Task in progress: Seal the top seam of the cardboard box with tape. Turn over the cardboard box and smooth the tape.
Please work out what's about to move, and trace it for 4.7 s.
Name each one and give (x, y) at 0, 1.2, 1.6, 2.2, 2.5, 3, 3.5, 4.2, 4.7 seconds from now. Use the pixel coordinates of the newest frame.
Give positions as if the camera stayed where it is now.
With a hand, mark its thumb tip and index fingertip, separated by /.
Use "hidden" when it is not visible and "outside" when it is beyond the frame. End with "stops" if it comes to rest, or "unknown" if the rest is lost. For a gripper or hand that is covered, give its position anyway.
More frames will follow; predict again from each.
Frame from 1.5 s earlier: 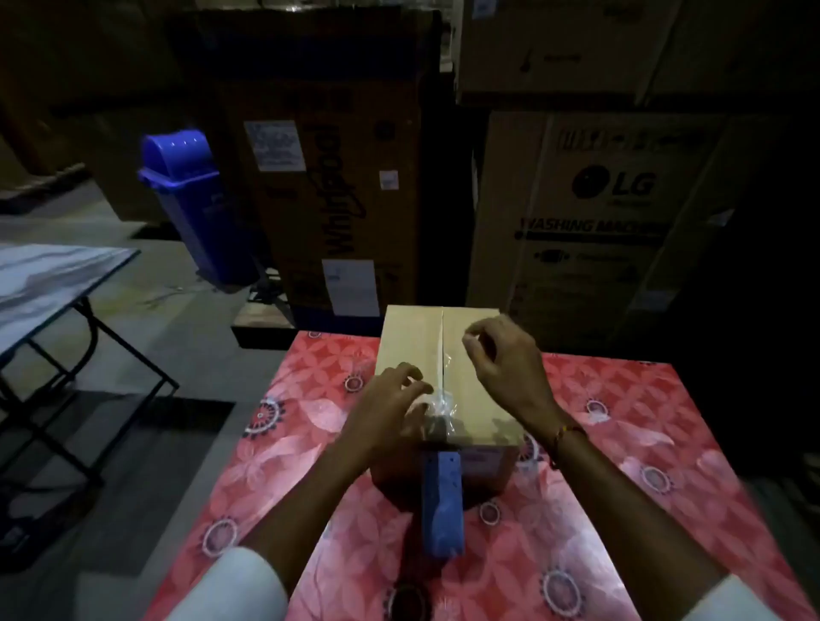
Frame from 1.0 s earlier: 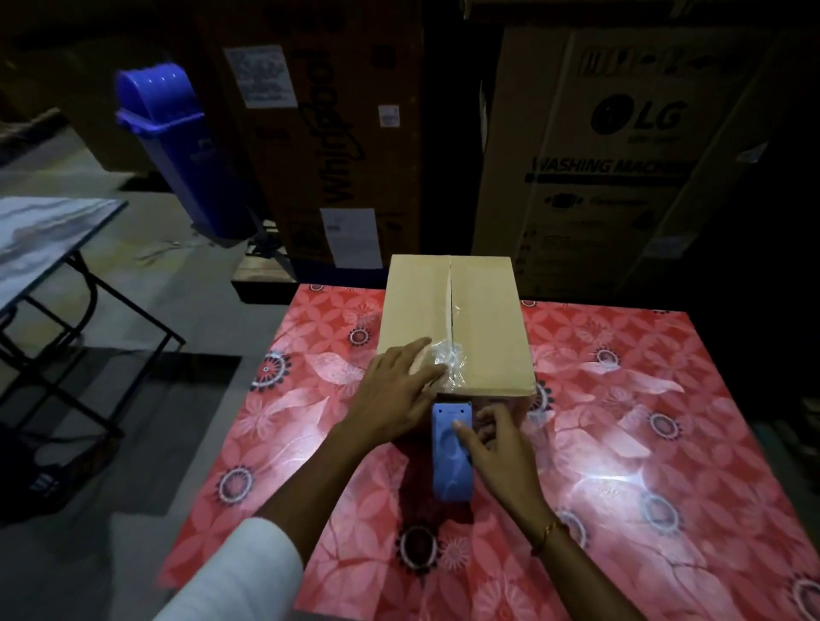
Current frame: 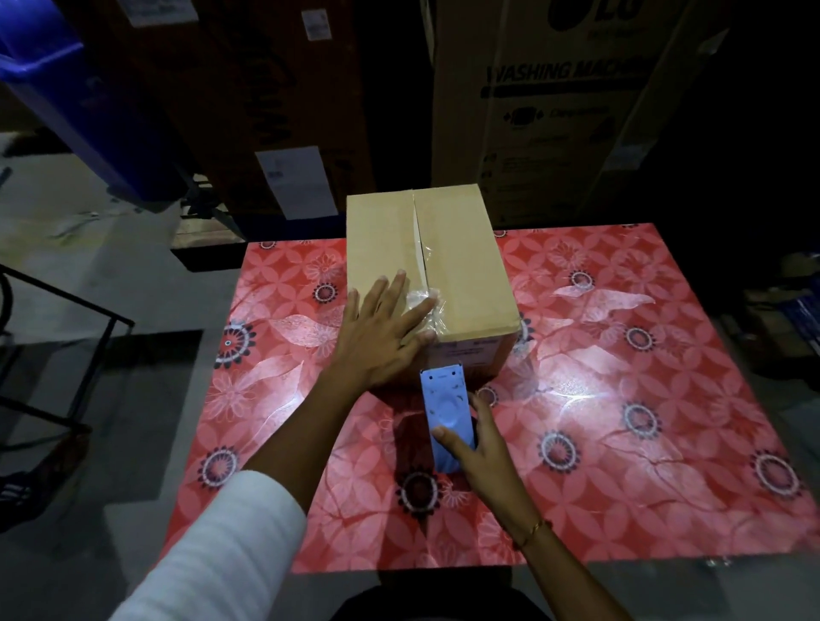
blue tape dispenser with clear tape roll: (448, 417) (445, 433) (469, 465) (563, 413) (580, 399) stops
left hand: (428, 327)/(430, 290) (440, 365)/(430, 292) (420, 371)/(430, 292) (444, 360)/(420, 286) (434, 369)/(403, 287) (433, 372)/(391, 304) (434, 364)/(397, 295) (428, 345)/(372, 292) (414, 282)/(374, 255)
right hand: (435, 428)/(454, 391) (441, 396)/(434, 407) (475, 429)/(459, 437) (580, 373)/(547, 381) (573, 372)/(566, 384) (549, 337)/(550, 325) (444, 348)/(453, 327) (459, 342)/(469, 312) (475, 270)/(484, 253)

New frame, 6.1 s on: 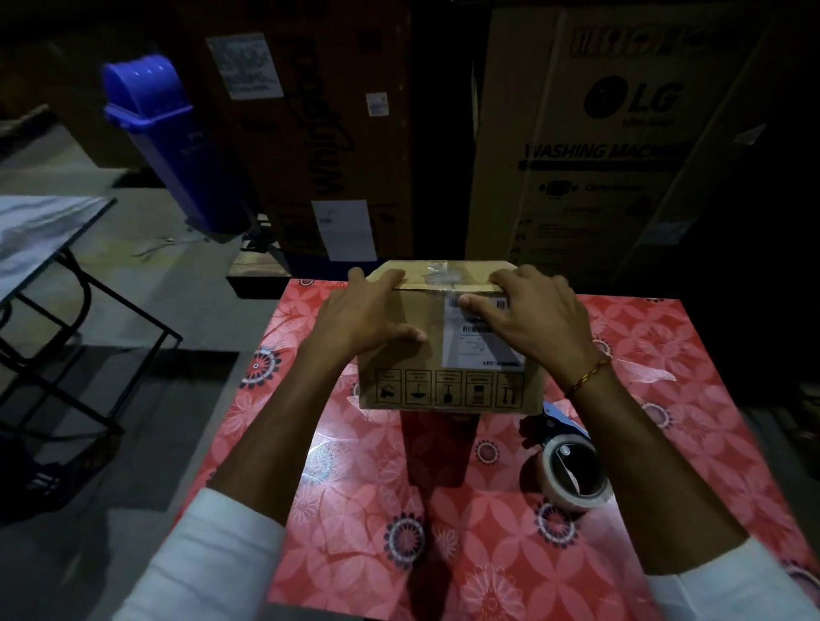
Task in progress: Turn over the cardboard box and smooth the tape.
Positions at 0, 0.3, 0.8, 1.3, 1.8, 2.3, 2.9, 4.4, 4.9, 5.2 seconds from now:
left hand: (424, 337)/(399, 271) (427, 323)/(403, 269) (434, 321)/(405, 268) (449, 328)/(407, 274) (446, 289)/(403, 272) (449, 295)/(405, 278) (431, 352)/(399, 293) (410, 393)/(399, 354) (462, 394)/(456, 396) (518, 431)/(515, 446)
right hand: (464, 295)/(493, 282) (461, 329)/(492, 277) (459, 336)/(489, 267) (464, 308)/(485, 268) (463, 284)/(480, 270) (463, 293)/(478, 278) (462, 342)/(476, 291) (474, 392)/(472, 365) (587, 413)/(575, 391) (585, 466)/(584, 431)

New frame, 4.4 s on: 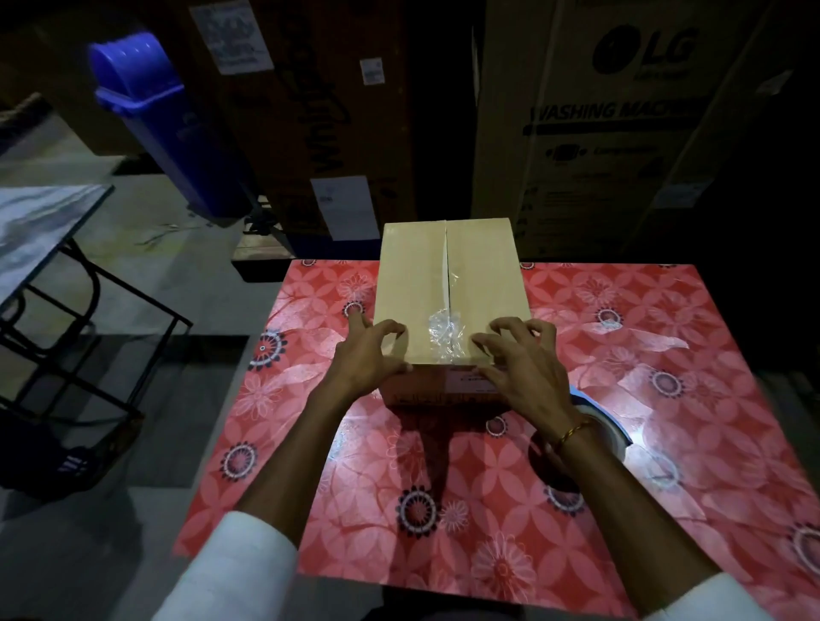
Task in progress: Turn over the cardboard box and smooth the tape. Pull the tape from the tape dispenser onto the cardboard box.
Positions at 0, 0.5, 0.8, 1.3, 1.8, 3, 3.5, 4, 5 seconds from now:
blue tape dispenser with clear tape roll: (594, 433) (594, 433) (593, 431) (620, 427) (626, 354) (450, 305) (459, 288) (470, 285) (469, 287)
left hand: (414, 370)/(402, 331) (467, 369)/(461, 371) (525, 404)/(522, 419) (557, 407)/(556, 416) (556, 321)/(548, 289) (441, 270)/(433, 259) (439, 262)/(433, 262) (451, 263)/(446, 262) (472, 280)/(467, 266)
right hand: (480, 366)/(477, 339) (596, 384)/(584, 362) (594, 436)/(593, 402) (596, 421)/(592, 416) (574, 357)/(560, 339) (474, 320)/(459, 313) (470, 305)/(458, 297) (461, 258)/(460, 249) (459, 240)/(462, 244)

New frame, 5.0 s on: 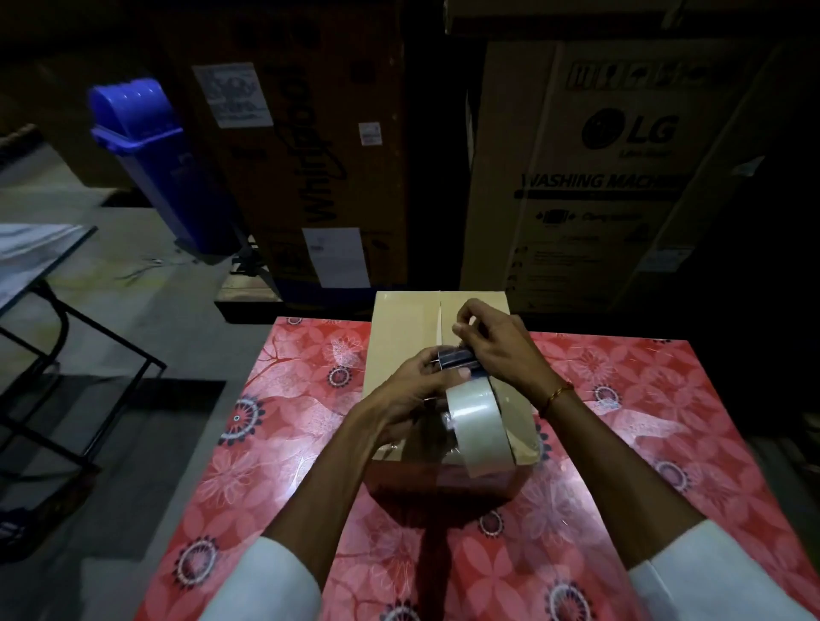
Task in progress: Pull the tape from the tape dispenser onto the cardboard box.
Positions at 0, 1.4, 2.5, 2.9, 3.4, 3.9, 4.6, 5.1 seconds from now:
blue tape dispenser with clear tape roll: (474, 414) (484, 404) (489, 402) stops
left hand: (470, 373)/(464, 352) (444, 352)/(448, 350) (446, 345)/(456, 353) (448, 345)/(456, 356) (451, 345)/(453, 353) (447, 346)/(450, 354) (450, 339)/(453, 352) (469, 344)/(462, 348)
right hand: (457, 326)/(460, 330) (476, 339)/(472, 343) (482, 338)/(475, 339) (481, 338)/(472, 342) (485, 341)/(473, 347) (502, 325)/(485, 329) (474, 336)/(470, 349) (473, 329)/(467, 346)

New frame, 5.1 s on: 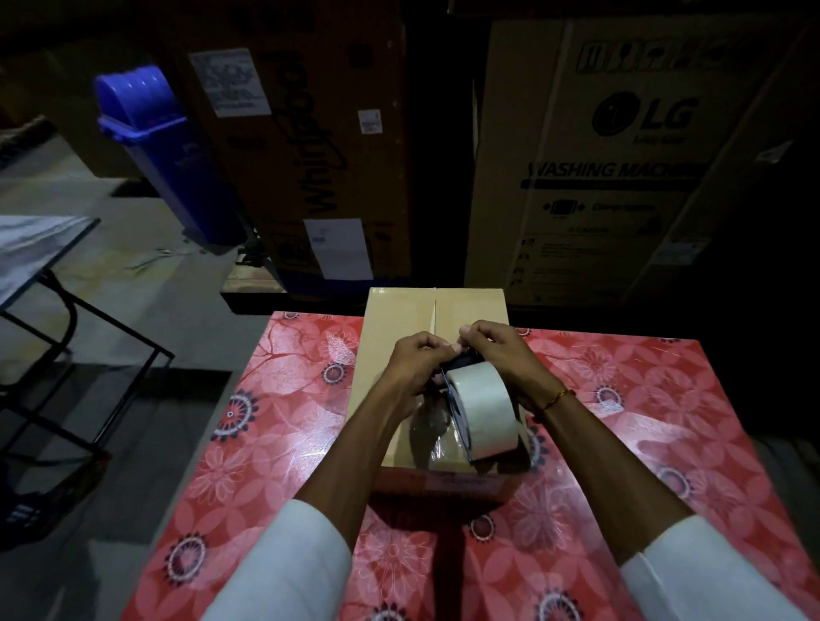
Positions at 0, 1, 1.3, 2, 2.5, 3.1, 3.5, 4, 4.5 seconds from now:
blue tape dispenser with clear tape roll: (479, 403) (480, 403) (480, 402) (480, 407) (478, 412) (464, 463) (476, 477) (497, 487) (509, 486)
left hand: (460, 346)/(453, 350) (457, 332)/(456, 346) (457, 343)/(457, 352) (457, 351)/(453, 360) (449, 356)/(447, 365) (449, 392)/(443, 387) (445, 390)/(442, 399) (445, 374)/(452, 397) (458, 396)/(461, 405)
right hand: (463, 330)/(458, 348) (462, 342)/(461, 350) (468, 340)/(467, 348) (471, 345)/(466, 355) (491, 379)/(485, 361) (468, 436)/(461, 401) (476, 454)/(467, 413) (492, 470)/(482, 422) (501, 476)/(494, 421)

